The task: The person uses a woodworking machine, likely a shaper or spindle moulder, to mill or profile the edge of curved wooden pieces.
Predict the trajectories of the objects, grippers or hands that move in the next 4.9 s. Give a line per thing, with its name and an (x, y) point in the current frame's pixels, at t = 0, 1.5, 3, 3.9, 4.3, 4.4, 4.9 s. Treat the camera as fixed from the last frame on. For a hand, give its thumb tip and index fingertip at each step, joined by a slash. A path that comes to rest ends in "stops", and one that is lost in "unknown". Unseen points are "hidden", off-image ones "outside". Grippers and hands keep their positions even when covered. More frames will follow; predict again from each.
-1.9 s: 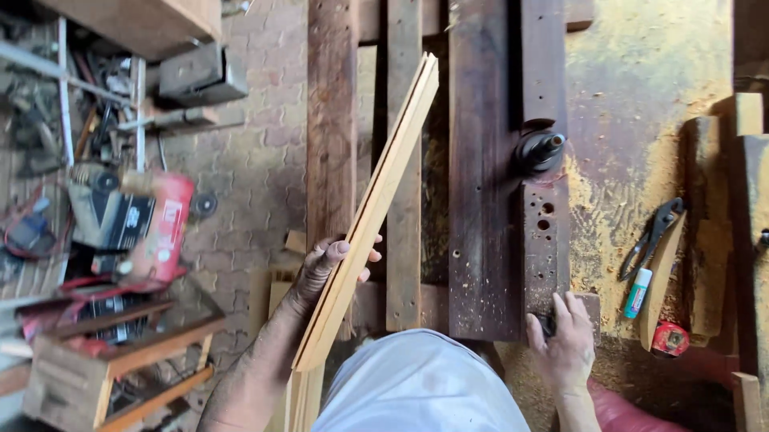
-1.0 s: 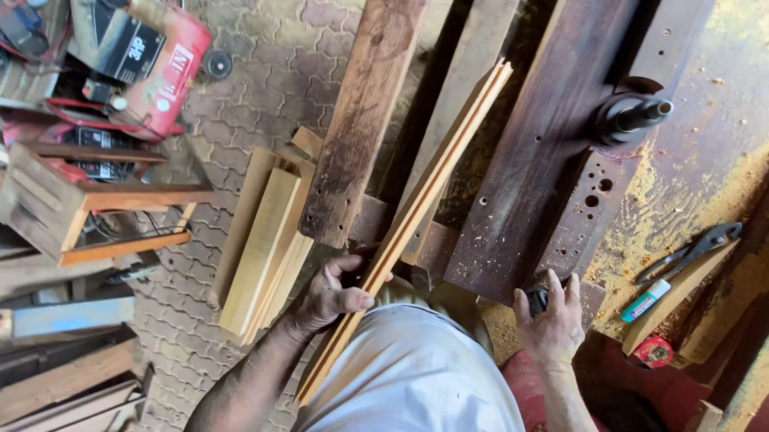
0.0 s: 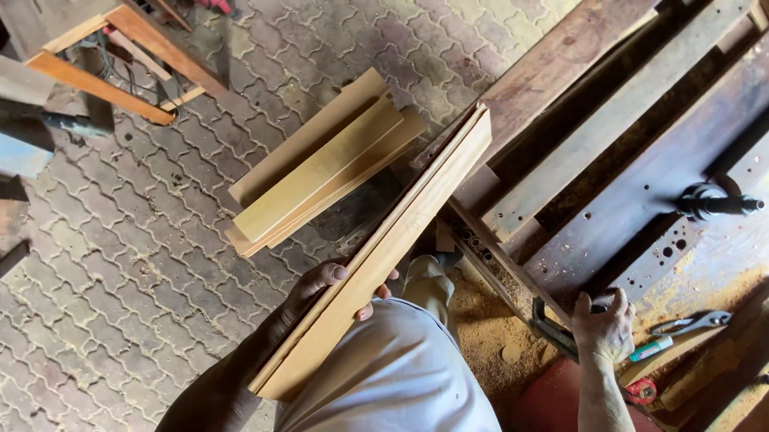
grooved light wooden plank: (375, 252) (341, 212) (296, 331) (199, 269) (190, 228) stops
pale yellow wooden plank: (317, 169) (317, 169) (317, 169) (317, 169) (334, 169) (331, 173) (341, 212)
left hand: (345, 271)/(390, 270) (309, 263)/(320, 245) (272, 329)/(286, 334) (218, 289)/(217, 297) (273, 234)/(268, 219) (279, 241)/(271, 232) (291, 324)/(267, 298)

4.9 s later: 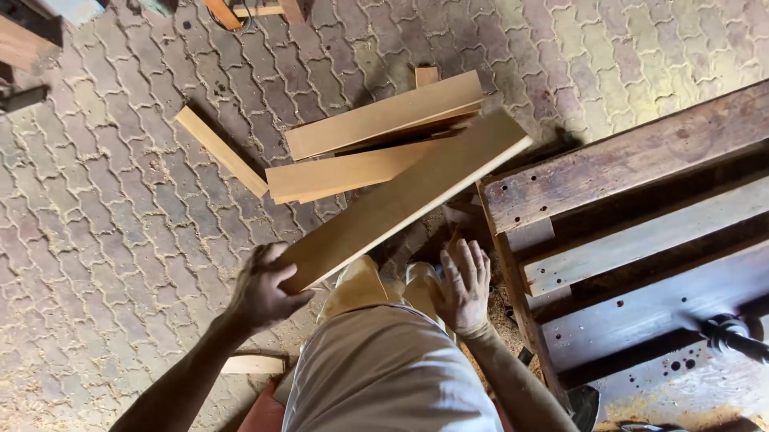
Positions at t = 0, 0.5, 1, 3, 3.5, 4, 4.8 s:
pale yellow wooden plank: (399, 204) (420, 270) (575, 272) (577, 345) (597, 339) (601, 349) (570, 342)
left hand: (313, 291)/(297, 256) (282, 295)/(284, 258) (601, 205)/(589, 210) unknown
right hand: (432, 275)/(448, 249) (522, 276)/(533, 251) (535, 370)/(545, 360) (494, 392)/(482, 380) (497, 392)/(521, 397) (495, 387)/(528, 410) (581, 366)/(611, 378)

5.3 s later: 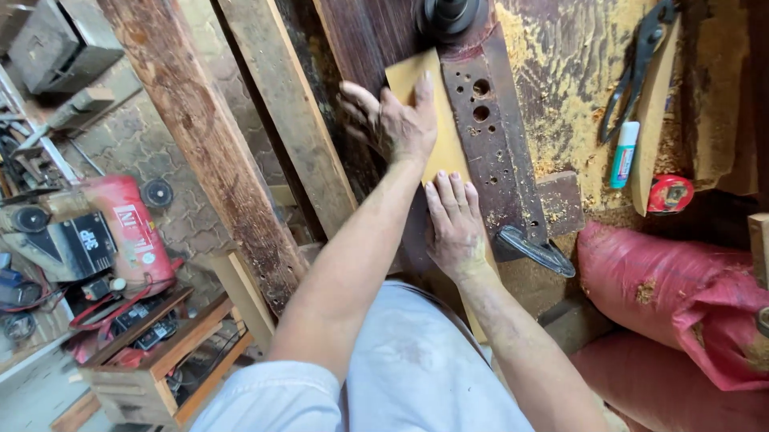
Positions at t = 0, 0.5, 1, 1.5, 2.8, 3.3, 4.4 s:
pale yellow wooden plank: (442, 174) (437, 149) (432, 134) (430, 118) (418, 67) (414, 76) (407, 30)
left hand: (426, 72)/(388, 91) (415, 38)/(379, 59) (411, 22)/(375, 44) (407, 0)/(367, 19) outside outside outside
right hand: (435, 214)/(433, 181) (427, 187)/(423, 150) (422, 174)/(416, 138) (415, 164)/(401, 126) (401, 124)/(384, 82) (424, 191)/(411, 158) (409, 152)/(391, 111)

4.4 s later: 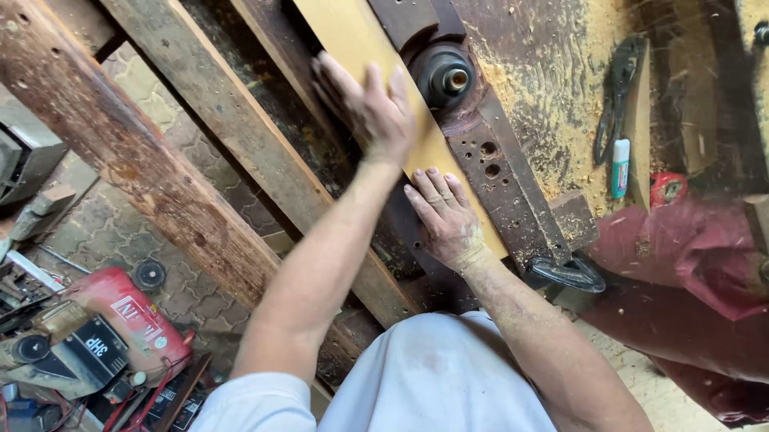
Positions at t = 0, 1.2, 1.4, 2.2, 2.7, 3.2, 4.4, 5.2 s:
pale yellow wooden plank: (402, 108) (375, 61) (372, 56) (367, 42) (363, 31) (354, 18) outside outside
left hand: (392, 57)/(368, 54) (374, 21)/(355, 21) (370, 14)/(349, 9) outside outside outside outside outside
right hand: (430, 215)/(407, 187) (381, 195)/(378, 146) (378, 190)/(376, 139) (360, 166)/(359, 112) (349, 148)/(347, 91) (337, 131)/(333, 73) (311, 87)/(303, 28) (249, 29)/outside

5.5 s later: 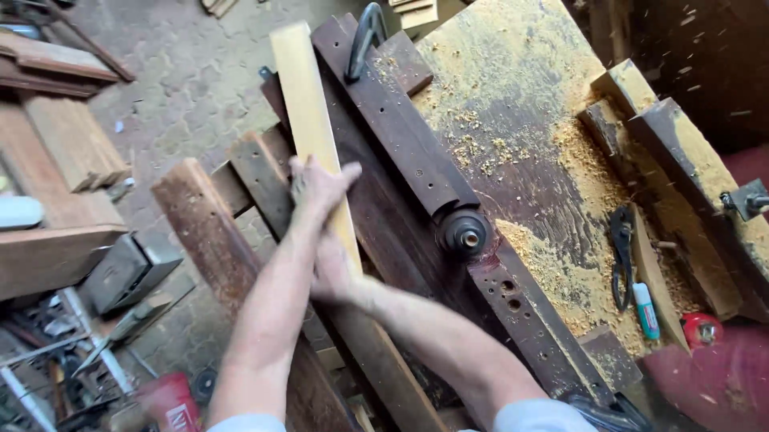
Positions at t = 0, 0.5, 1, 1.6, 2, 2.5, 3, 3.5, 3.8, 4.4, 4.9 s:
pale yellow wooden plank: (316, 150) (356, 354) outside outside outside outside outside outside outside outside outside
left hand: (350, 162)/(312, 154) (365, 367)/(365, 350) outside outside outside outside outside outside outside outside outside
right hand: (298, 273)/(297, 250) outside/(508, 403) (526, 429)/(507, 393) outside outside outside outside outside outside outside outside

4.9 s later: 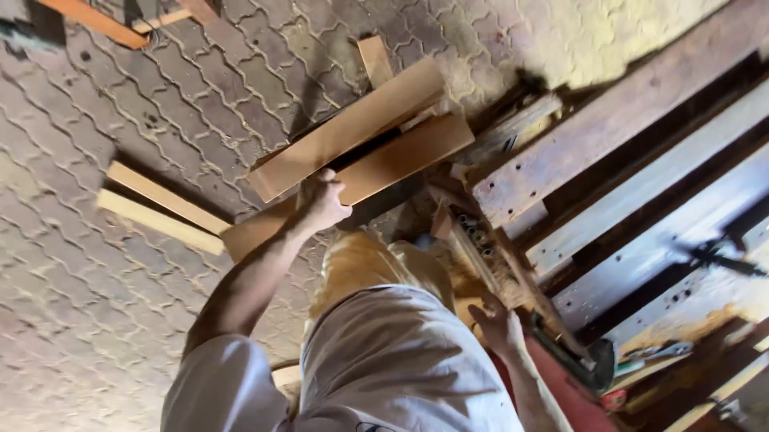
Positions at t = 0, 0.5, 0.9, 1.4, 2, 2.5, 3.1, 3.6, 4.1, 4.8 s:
orange-brown wooden plank: (354, 182) (479, 182) (708, 172) (746, 188) (540, 319) (581, 324) (621, 309) (649, 288) (661, 284) (667, 280)
left hand: (345, 207)/(339, 188) (416, 235)/(444, 236) (658, 254)/(630, 216) (697, 252)/(678, 244) (601, 334)/(583, 326) (673, 268)/(643, 238) (682, 264)/(650, 235) (701, 253)/(669, 216) (714, 248)/(676, 218) (712, 240)/(681, 210)
right hand: (469, 309)/(482, 291) (479, 286)/(488, 262) (567, 290)/(585, 275) (568, 313)/(607, 311) (497, 378)/(486, 373) (511, 382)/(499, 377) (625, 305)/(653, 296) (639, 292)/(670, 281) (646, 289)/(679, 277) (659, 280)/(687, 272)

